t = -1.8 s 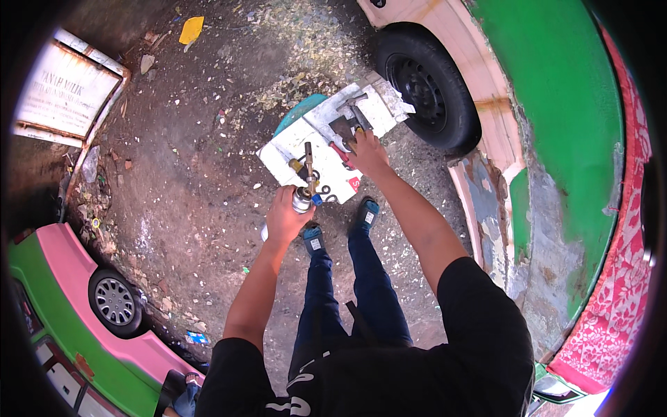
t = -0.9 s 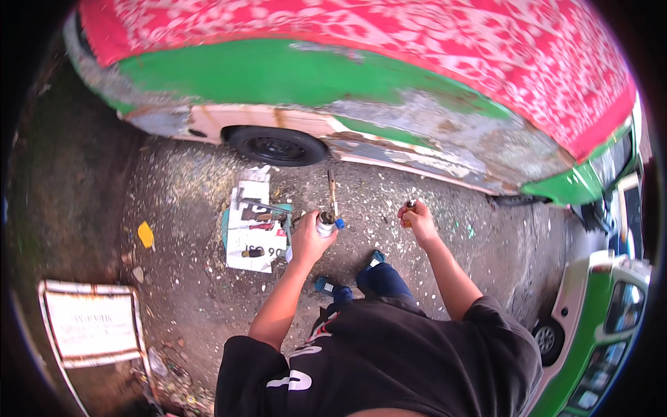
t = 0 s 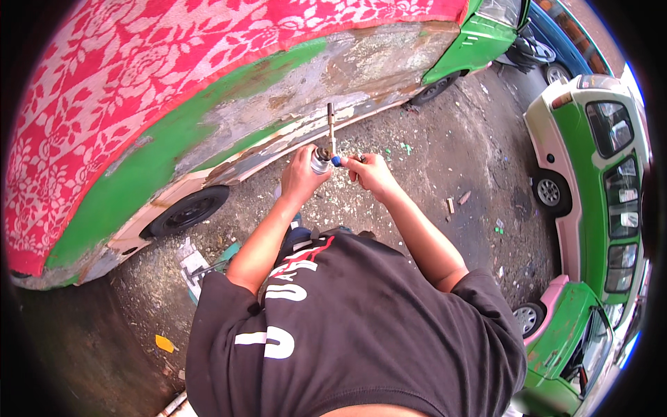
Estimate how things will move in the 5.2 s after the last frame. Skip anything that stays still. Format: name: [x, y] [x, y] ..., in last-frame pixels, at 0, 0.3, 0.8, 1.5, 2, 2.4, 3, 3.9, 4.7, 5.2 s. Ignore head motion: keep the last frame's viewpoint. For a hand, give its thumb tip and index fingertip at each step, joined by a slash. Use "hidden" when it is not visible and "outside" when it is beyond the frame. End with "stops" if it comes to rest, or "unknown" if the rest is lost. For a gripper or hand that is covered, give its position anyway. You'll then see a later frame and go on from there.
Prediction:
gas canister blowtorch with blue knob: [322, 157] [315, 151] [303, 152] [310, 153] [309, 151] [296, 146] [277, 157] [287, 172] [284, 191] [291, 204]
yellow lighter: [357, 164] [342, 159] [326, 159] [335, 158] [335, 156] [350, 142] [324, 119] [332, 132] [321, 141] [322, 160]
left hand: [328, 171]/[314, 147] [321, 168]/[309, 139] [305, 169]/[298, 140] [313, 167]/[306, 140] [312, 164]/[305, 138] [299, 160]/[293, 134] [283, 173]/[278, 143] [294, 189]/[290, 161] [296, 206]/[286, 177] [304, 216]/[290, 190]
right hand: [341, 160]/[351, 176] [328, 156]/[326, 167] [310, 160]/[315, 169] [319, 159]/[325, 166] [319, 157]/[324, 166] [347, 137]/[348, 129] [322, 104]/[319, 119] [336, 122]/[327, 136] [320, 132]/[318, 147] [319, 141]/[312, 160]

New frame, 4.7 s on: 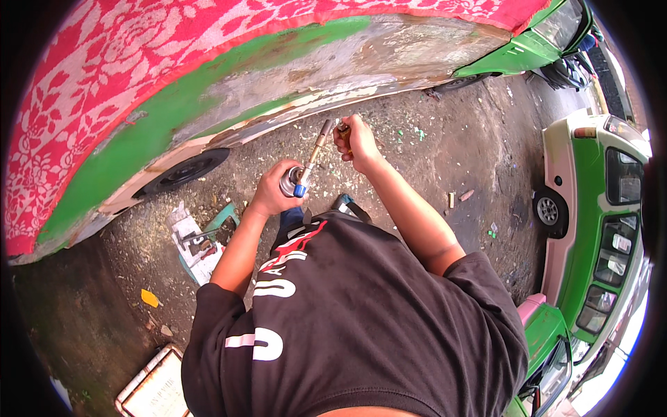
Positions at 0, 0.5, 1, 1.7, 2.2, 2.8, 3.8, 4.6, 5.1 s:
gas canister blowtorch with blue knob: [294, 178] [300, 194] [263, 227] [229, 277] [224, 268] [220, 266] [216, 284] [208, 284] [198, 288]
yellow lighter: [343, 129] [341, 150] [289, 177] [234, 223] [245, 221] [237, 218] [223, 254] [207, 275] hidden
left hand: [304, 196]/[298, 164] [312, 209]/[300, 178] [280, 240]/[260, 214] [245, 285]/[224, 265] [241, 273]/[220, 258] [231, 265]/[211, 261] [224, 285]/[212, 286] [218, 286]/[200, 286] [210, 290]/[190, 291]
right hand: [344, 119]/[338, 136] [341, 129]/[329, 148] [277, 157]/[278, 174] [222, 211]/[224, 228] [241, 209]/[231, 222] [230, 218]/[227, 211] [227, 255]/[219, 251] [212, 285]/[217, 276] [203, 288]/[210, 281]

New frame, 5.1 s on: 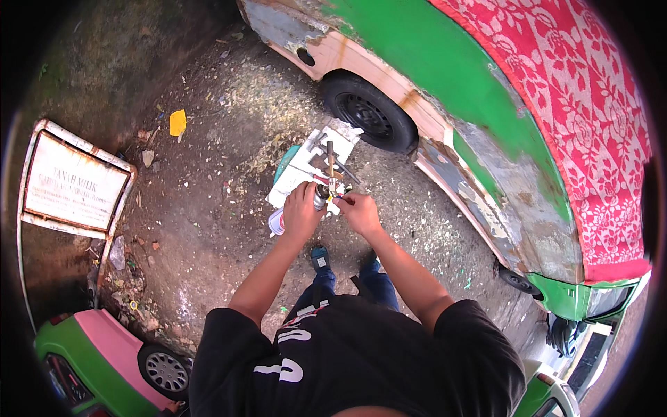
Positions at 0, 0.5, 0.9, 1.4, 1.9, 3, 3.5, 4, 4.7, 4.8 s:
gas canister blowtorch with blue knob: [322, 193] [322, 198] [324, 196] [324, 195] [326, 193] [329, 190] [329, 189] [317, 190] [289, 220] [288, 219]
left hand: [323, 207]/[315, 184] [325, 211]/[315, 187] [325, 209]/[316, 184] [326, 208]/[318, 182] [328, 205]/[318, 181] [329, 204]/[321, 178] [330, 202]/[322, 178] [321, 203]/[309, 180] [296, 226]/[281, 211] [295, 226]/[280, 210]
right hand: [335, 201]/[341, 204] [337, 205]/[340, 212] [338, 204]/[340, 212] [342, 201]/[341, 212] [345, 198]/[341, 209] [346, 195]/[345, 208] [347, 195]/[344, 205] [365, 184]/[353, 194] [346, 185]/[349, 182] [343, 182]/[346, 178]

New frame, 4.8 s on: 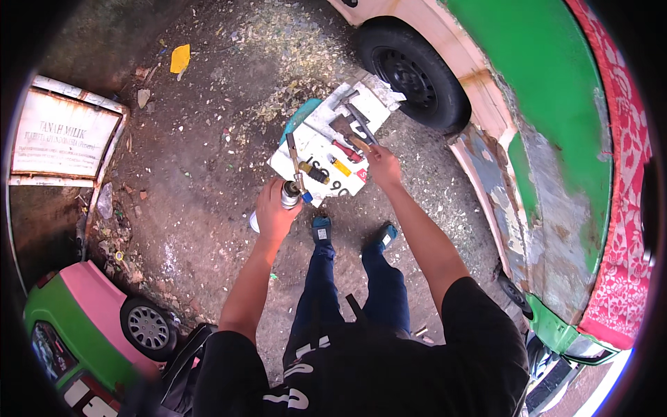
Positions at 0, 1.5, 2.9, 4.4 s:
gas canister blowtorch with blue knob: [291, 192] [492, 232] [498, 222] [493, 229]
wooden-handled paint scraper: [351, 136] [549, 298] [565, 264] [568, 260]
left hand: [299, 201]/[283, 181] [483, 240]/[501, 224] [493, 234]/[501, 217] [488, 242]/[498, 224]
right hand: [367, 153]/[371, 148] [513, 277]/[516, 272] [531, 242]/[533, 239] [533, 237]/[534, 235]

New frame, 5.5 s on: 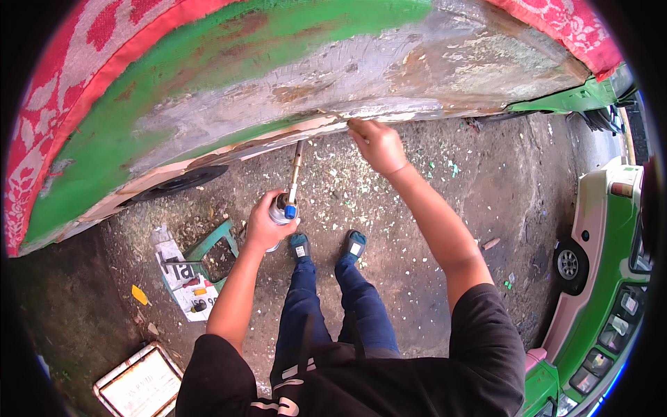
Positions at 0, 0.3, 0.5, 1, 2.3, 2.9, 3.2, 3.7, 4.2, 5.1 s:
gas canister blowtorch with blue knob: [283, 207] [281, 209] [280, 207] [283, 205] [287, 211] [276, 208] [273, 202] [271, 196] [273, 195] [283, 186]
wooden-handled paint scraper: [345, 119] [351, 116] [345, 117] [342, 119] [341, 119] [343, 116] [339, 116] [336, 119] [331, 119] [355, 116]
left hand: [297, 220]/[284, 193] [295, 221]/[282, 193] [295, 220]/[281, 193] [296, 217]/[284, 191] [301, 225]/[289, 196] [291, 222]/[279, 195] [287, 217]/[277, 189] [285, 211]/[275, 183] [282, 211]/[273, 184] [296, 201]/[287, 175]
right hand: [358, 125]/[359, 117] [357, 122]/[358, 116] [361, 123]/[361, 115] [357, 128]/[358, 119] [355, 126]/[355, 118] [353, 129]/[354, 121] [347, 127]/[348, 120] [348, 128]/[350, 121] [339, 126]/[337, 121] [357, 124]/[359, 119]

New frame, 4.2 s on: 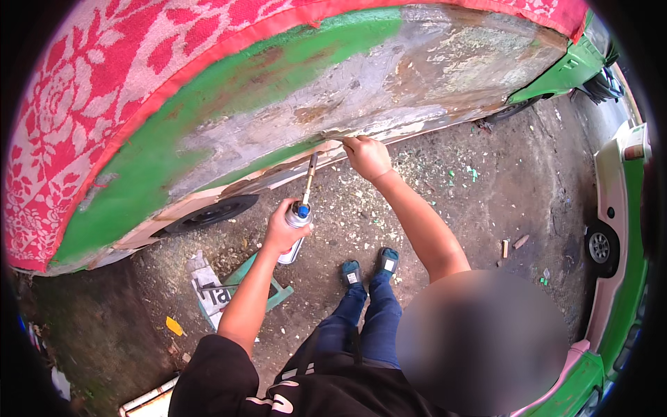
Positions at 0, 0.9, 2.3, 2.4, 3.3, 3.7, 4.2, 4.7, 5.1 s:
gas canister blowtorch with blue knob: [298, 214] [306, 206] [302, 227] [305, 229] [317, 251] [322, 218] [338, 223] [342, 228] [344, 226]
wooden-handled paint scraper: [341, 139] [360, 133] [404, 152] [407, 159] [403, 212] [407, 204] [376, 214] [386, 218] [387, 217]
left hand: [308, 228]/[297, 204] [320, 218]/[309, 195] [315, 239]/[304, 214] [318, 243]/[307, 217] [330, 262]/[313, 236] [336, 234]/[318, 208] [344, 237]/[331, 209] [347, 242]/[336, 215] [347, 241]/[336, 213]
right hand: [348, 144]/[346, 140] [364, 139]/[365, 135] [404, 157]/[409, 148] [409, 168]/[414, 160] [405, 220]/[410, 211] [392, 221]/[400, 207] [352, 229]/[367, 230] [358, 230]/[373, 230] [358, 229]/[374, 228]

